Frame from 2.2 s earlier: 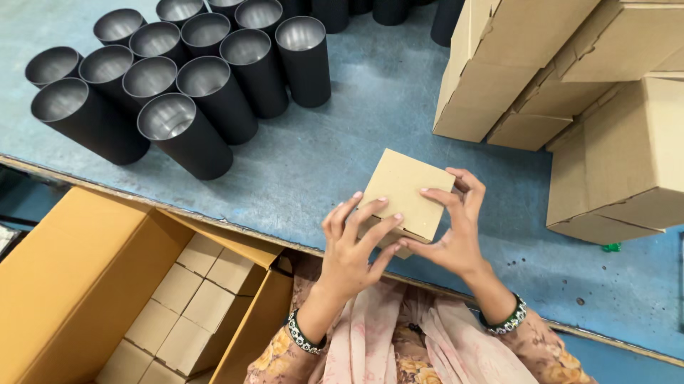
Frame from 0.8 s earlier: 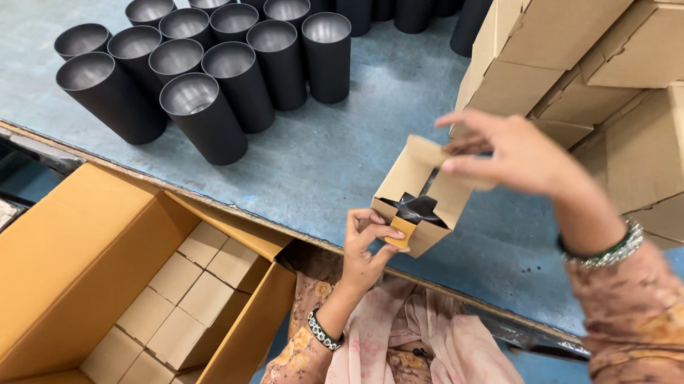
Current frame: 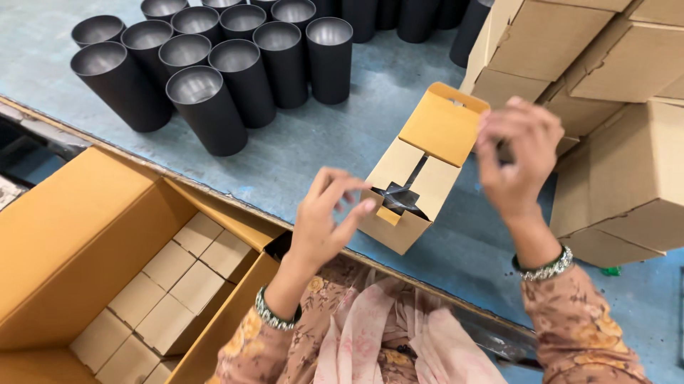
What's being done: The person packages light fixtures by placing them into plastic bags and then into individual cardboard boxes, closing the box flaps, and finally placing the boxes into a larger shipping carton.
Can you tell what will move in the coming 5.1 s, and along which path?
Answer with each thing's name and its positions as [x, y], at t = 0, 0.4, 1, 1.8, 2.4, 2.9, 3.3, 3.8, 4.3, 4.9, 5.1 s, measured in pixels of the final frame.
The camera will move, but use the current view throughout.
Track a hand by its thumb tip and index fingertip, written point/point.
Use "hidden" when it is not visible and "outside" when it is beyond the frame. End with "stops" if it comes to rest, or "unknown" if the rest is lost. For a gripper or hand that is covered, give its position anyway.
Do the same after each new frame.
small brown cardboard box: [411, 194] [410, 197] [407, 194] [414, 204] [423, 198] [409, 205] [417, 202] [442, 203] [409, 183] [397, 184] [398, 191]
black cylindrical light fixture: [401, 198] [401, 198] [401, 198] [401, 198] [401, 198] [401, 198] [428, 190] [458, 197] [419, 200] [322, 173] [313, 166]
clear plastic bag: hidden hidden [408, 172] [433, 186] [420, 187] [418, 181] [443, 194] [474, 200] [442, 168] stops
left hand: [373, 204]/[366, 184] [402, 172]/[394, 146] [354, 170]/[365, 168] [413, 208]/[412, 192] [393, 227]/[412, 219] [408, 219]/[433, 200] [407, 194]/[424, 196] [446, 184]/[465, 152] [419, 234]/[416, 219] [321, 218]/[339, 205] [327, 209]/[332, 187]
right hand: [481, 138]/[483, 136] [420, 204]/[414, 172] [451, 217]/[459, 213] [410, 243]/[444, 203] [430, 239]/[416, 196] [445, 234]/[432, 197] [484, 193]/[481, 185] [468, 239]/[514, 183] [397, 251]/[461, 190] [374, 256]/[437, 183] [381, 258]/[439, 179]

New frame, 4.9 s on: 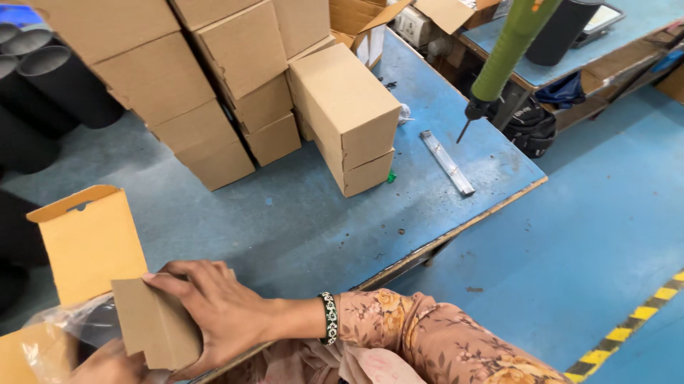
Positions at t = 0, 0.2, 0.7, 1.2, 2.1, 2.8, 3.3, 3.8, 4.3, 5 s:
small brown cardboard box: [123, 315] [128, 322] [192, 274] [189, 262] [203, 272] [172, 290] [183, 288] [177, 297] [173, 297] [151, 308]
black cylindrical light fixture: [96, 336] [55, 358] outside outside outside stops
clear plastic bag: [69, 325] [69, 325] [69, 325] [69, 325] [72, 304] [85, 352] [85, 352] hidden hidden hidden
left hand: [152, 365]/[157, 336] [133, 365]/[114, 343] outside outside [152, 317]/[96, 253] outside/[5, 281] [158, 267]/[115, 232] [158, 355]/[144, 314] [181, 352]/[170, 317] [186, 342]/[162, 323]
right hand: outside/[160, 278] [186, 381]/[157, 272] [228, 297]/[213, 220] [227, 287]/[220, 217] [228, 296]/[228, 221] [215, 307]/[183, 257] [226, 302]/[194, 257] [235, 301]/[192, 246] [226, 310]/[191, 239] [202, 349]/[180, 306]

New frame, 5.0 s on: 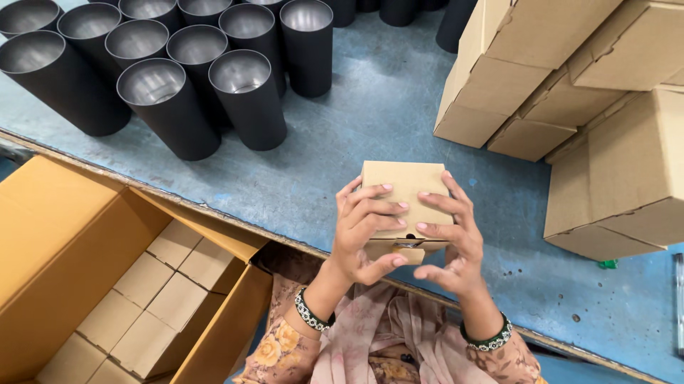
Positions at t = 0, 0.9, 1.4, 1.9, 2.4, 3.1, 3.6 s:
small brown cardboard box: [403, 209] [410, 209] [418, 212] [526, 205] [538, 185] [538, 181] [573, 189]
left hand: [407, 258]/[400, 227] [414, 252]/[405, 230] [415, 246]/[410, 234] [293, 237]/[301, 228] [330, 252]/[330, 246] [339, 251]/[339, 246] [341, 254]/[341, 249]
right hand: [410, 273]/[420, 227] [416, 242]/[432, 232] [422, 244]/[432, 201] [507, 257]/[584, 208] [459, 235]/[488, 202] [461, 206]/[485, 180] [502, 203]/[516, 188]

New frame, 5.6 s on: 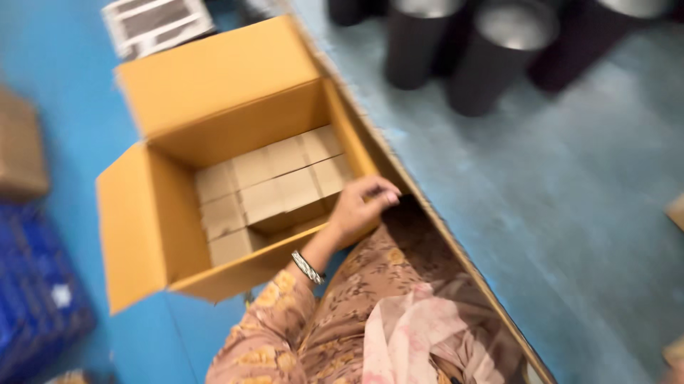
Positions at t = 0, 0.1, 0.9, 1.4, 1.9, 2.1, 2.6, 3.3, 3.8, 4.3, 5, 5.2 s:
small brown cardboard box: [231, 249] [231, 249] [230, 274] [244, 272] [262, 266] [258, 287] [261, 237] [605, 226] [589, 210] [578, 202] [564, 198] [570, 195]
left hand: [390, 198]/[392, 194] [330, 184]/[332, 181] [231, 282]/[248, 270] [225, 291]/[253, 280] [257, 281]/[291, 268] [253, 290]/[291, 276] [226, 269]/[271, 212] [534, 251]/[639, 234] [486, 237]/[520, 196] [538, 242]/[546, 195] [520, 224]/[511, 192] [517, 222]/[506, 193]

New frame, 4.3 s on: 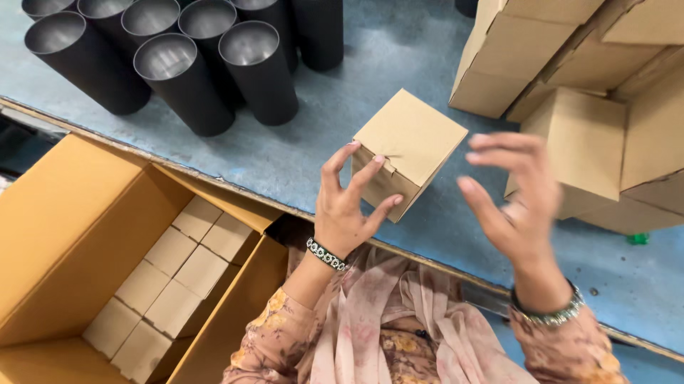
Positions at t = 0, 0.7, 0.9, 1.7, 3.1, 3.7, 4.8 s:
left hand: [398, 197]/[378, 157] [382, 189]/[360, 166] [380, 188]/[357, 168] [383, 164]/[368, 160] [384, 195]/[369, 184] [385, 173]/[369, 157] [350, 113]/[364, 116]
right hand: [455, 176]/[473, 154] [401, 173]/[415, 133] [414, 232]/[408, 194] [389, 189]/[386, 139] [416, 102]/[416, 65] [452, 120]/[458, 123] [420, 174]/[459, 145]

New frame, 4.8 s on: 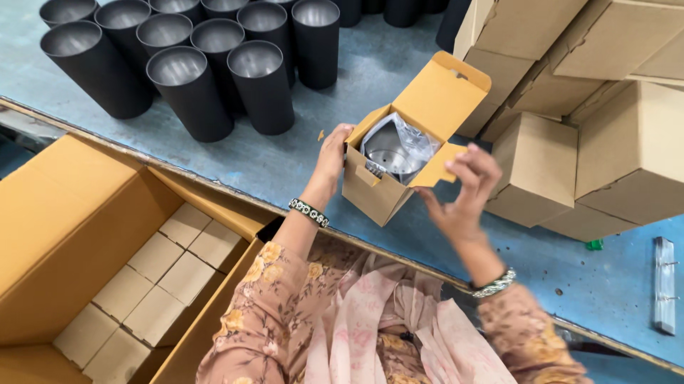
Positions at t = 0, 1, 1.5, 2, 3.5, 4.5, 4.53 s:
small brown cardboard box: [393, 162] [392, 163] [391, 167] [395, 169] [394, 178] [386, 157] [386, 157]
black cylindrical light fixture: [393, 153] [393, 153] [393, 153] [416, 149] [403, 99] [233, 75] [231, 88]
clear plastic bag: [404, 142] [406, 142] [409, 136] [427, 125] [430, 106] [385, 114] [384, 119]
left hand: [346, 131]/[359, 135] [399, 124]/[404, 124] [393, 144]/[405, 140] [408, 151]/[437, 104] [383, 140]/[377, 126] [236, 81]/[224, 73] [236, 89]/[226, 82]
right hand: [411, 186]/[446, 160] [409, 208]/[397, 160] [409, 189]/[418, 166] [398, 201]/[419, 171] [377, 212]/[429, 175] [426, 143]/[401, 130] [424, 144]/[401, 134]

